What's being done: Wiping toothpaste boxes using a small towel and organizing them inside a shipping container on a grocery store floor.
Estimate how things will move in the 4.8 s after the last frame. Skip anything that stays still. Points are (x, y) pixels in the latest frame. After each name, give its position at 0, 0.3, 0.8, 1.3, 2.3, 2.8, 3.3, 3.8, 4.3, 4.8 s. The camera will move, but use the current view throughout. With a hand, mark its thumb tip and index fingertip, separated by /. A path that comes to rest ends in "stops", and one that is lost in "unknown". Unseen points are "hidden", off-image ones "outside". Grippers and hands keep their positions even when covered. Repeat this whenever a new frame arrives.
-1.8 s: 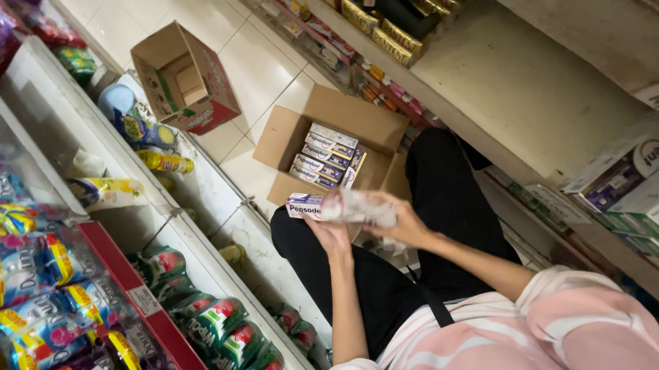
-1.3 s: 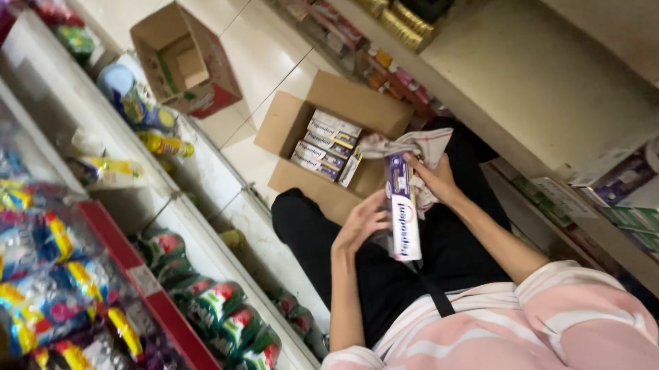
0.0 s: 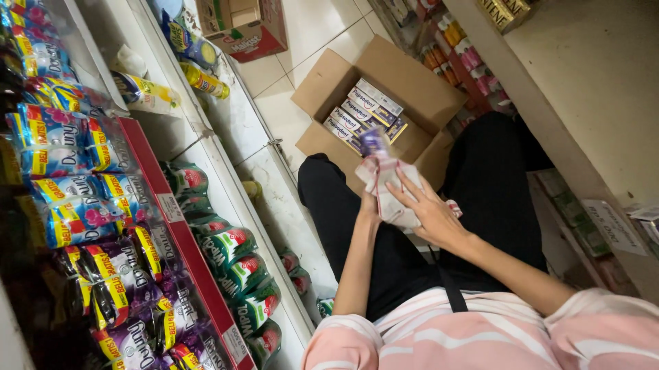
white towel with red stripes: (393, 190) (421, 149) (462, 146) (431, 191) (389, 177) (389, 177) (390, 179) (392, 176) (397, 179) (397, 196)
white and purple Pepsodent box: (383, 164) (417, 203) (419, 189) (417, 188) (483, 101) (658, 93) (634, 91) hidden hidden hidden
left hand: (372, 169)/(387, 162) (410, 176)/(417, 167) (405, 168)/(424, 166) (403, 165)/(425, 169) (380, 157)/(390, 158) (381, 158)/(389, 157) (382, 159)/(389, 158) (383, 156)/(389, 156) (384, 163)/(387, 158) (383, 188)/(375, 183)
right hand: (416, 224)/(386, 185) (417, 180)/(421, 133) (467, 116)/(475, 121) (443, 134)/(433, 129) (509, 138)/(519, 105) (627, 119)/outside (600, 91)/(641, 58) (652, 138)/outside (625, 118)/outside (393, 120)/(396, 110)

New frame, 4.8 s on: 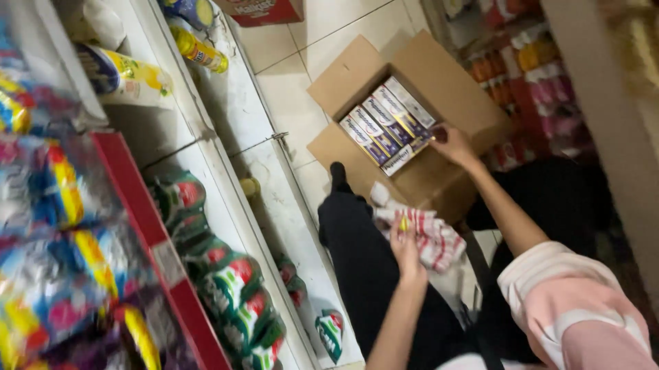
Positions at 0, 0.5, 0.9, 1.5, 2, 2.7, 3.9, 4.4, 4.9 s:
white towel with red stripes: (427, 234) (414, 237) (416, 221) (434, 211) (478, 222) (458, 211) (546, 233) (453, 235) (506, 198)
white and purple Pepsodent box: (410, 102) (412, 92) (417, 104) (418, 185) (429, 215) (428, 211) (409, 202) (436, 186) (451, 228)
left hand: (412, 224)/(402, 214) (400, 232)/(391, 226) (400, 212)/(393, 204) (386, 193)/(412, 189) (403, 203)/(441, 203) (420, 200)/(424, 186) (389, 199)/(427, 197) (429, 209)/(441, 193) (444, 205)/(457, 210)
right hand: (428, 141)/(431, 129) (424, 116)/(437, 112) (422, 135)/(440, 124) (462, 226)/(449, 217) (530, 208)/(503, 182) (460, 248)/(466, 217) (554, 278)/(566, 245) (447, 270)/(448, 235) (488, 216)/(517, 183)

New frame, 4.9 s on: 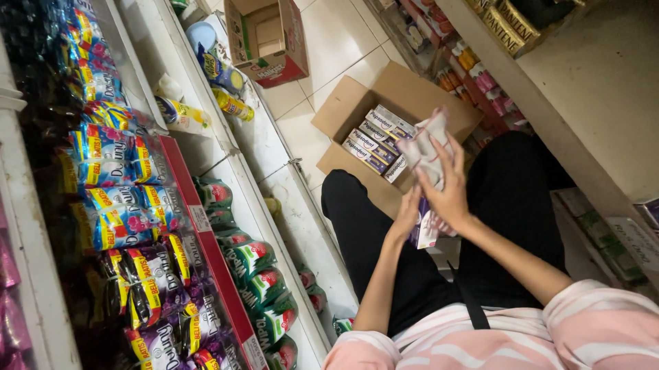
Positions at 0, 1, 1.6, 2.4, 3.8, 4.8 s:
white towel with red stripes: (428, 152) (457, 157) (437, 156) (394, 191) (382, 202) (433, 151)
white and purple Pepsodent box: (426, 206) (434, 207) (420, 201) (393, 182) (371, 181) (391, 190)
left hand: (414, 185)/(430, 190) (432, 191)/(440, 186) (405, 182)/(432, 200) (392, 195)/(398, 176) (383, 186)/(391, 168) (372, 180)/(399, 176)
right hand: (419, 168)/(432, 139) (461, 147)/(461, 154) (428, 161)/(437, 139) (388, 230)/(382, 199) (384, 234)/(377, 200) (449, 130)/(445, 131)

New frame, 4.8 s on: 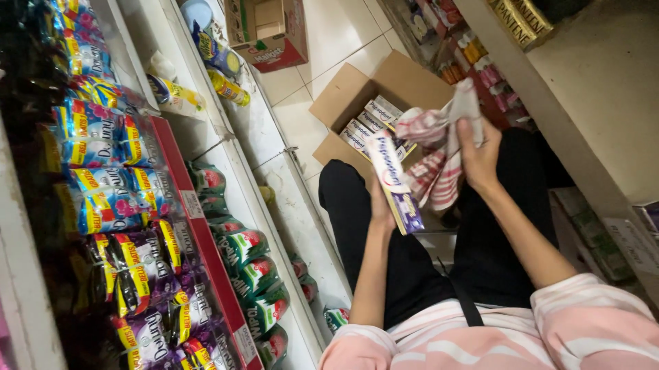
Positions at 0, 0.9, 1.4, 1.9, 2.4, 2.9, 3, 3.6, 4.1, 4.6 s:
white towel with red stripes: (441, 144) (424, 165) (439, 171) (433, 182) (418, 184) (405, 159) (404, 154) (431, 140) (384, 202) (421, 178)
white and purple Pepsodent box: (393, 182) (376, 170) (387, 167) (392, 166) (386, 163) (392, 144) (392, 148) (393, 173) (359, 166) (375, 173)
left hand: (375, 171)/(402, 168) (375, 173)/(381, 157) (395, 173)/(391, 159) (394, 171)/(396, 158) (382, 168)/(385, 149) (383, 172)/(395, 162) (386, 174)/(397, 165) (377, 168)/(405, 165) (342, 174)/(364, 154) (391, 173)/(380, 148)
right hand: (460, 122)/(454, 124) (417, 181)/(432, 145) (447, 158)/(453, 155) (441, 166)/(437, 160) (415, 195)/(415, 170) (393, 205)/(387, 161) (391, 186)/(394, 144) (451, 105)/(434, 107) (382, 232)/(376, 191) (429, 164)/(420, 172)

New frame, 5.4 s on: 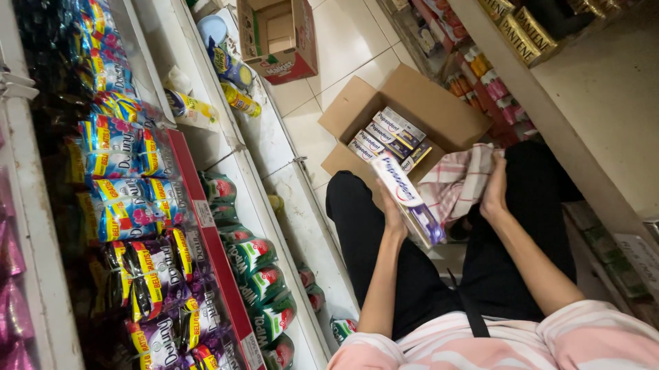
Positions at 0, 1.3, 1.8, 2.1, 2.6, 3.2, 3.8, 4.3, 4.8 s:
white towel with red stripes: (456, 183) (411, 197) (408, 195) (409, 195) (409, 194) (410, 197) (407, 198) stops
white and purple Pepsodent box: (408, 199) (455, 182) (655, 176) outside outside (656, 220) stops
left hand: (374, 187)/(386, 177) (390, 184)/(411, 175) (399, 182)/(400, 173) (398, 183)/(400, 174) (396, 182)/(399, 173) (396, 182)/(401, 173) (393, 180)/(399, 171) (392, 181)/(398, 172) (389, 184)/(393, 175)
right hand: (495, 155)/(480, 154) (451, 180)/(469, 164) (657, 156)/outside outside outside outside outside outside outside

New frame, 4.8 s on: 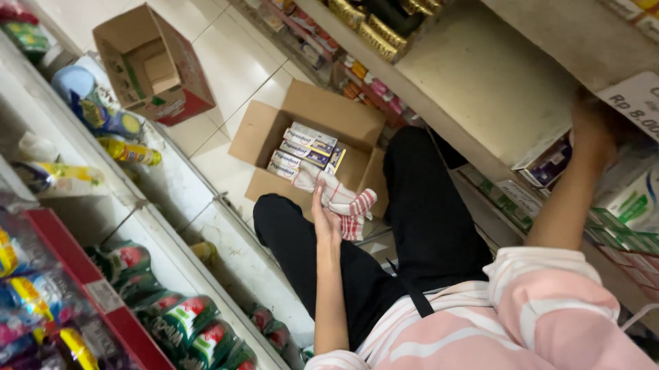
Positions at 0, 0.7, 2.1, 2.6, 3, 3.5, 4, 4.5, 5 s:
white towel with red stripes: (338, 198) (347, 214) (331, 197) (328, 179) (348, 179) (319, 212) (310, 197) (298, 180) (311, 193)
white and purple Pepsodent box: hidden (291, 133) (285, 158) (309, 191) (311, 186) (309, 177) (320, 171) (327, 185) (323, 169)
left hand: (318, 189)/(321, 179) (339, 208)/(330, 202) (298, 190)/(313, 179) (290, 197)/(311, 176) (293, 191)/(312, 171) (305, 183)/(319, 171) (317, 184)/(326, 167) (313, 187)/(326, 168) (318, 186)/(326, 172)
right hand: (596, 98)/(618, 93) (321, 151)/(322, 146) (309, 170)/(315, 157) (334, 191)/(338, 167) (353, 182)/(349, 168) (339, 228)/(314, 202) (321, 223)/(315, 171) (311, 195)/(303, 156) (318, 216)/(312, 169)

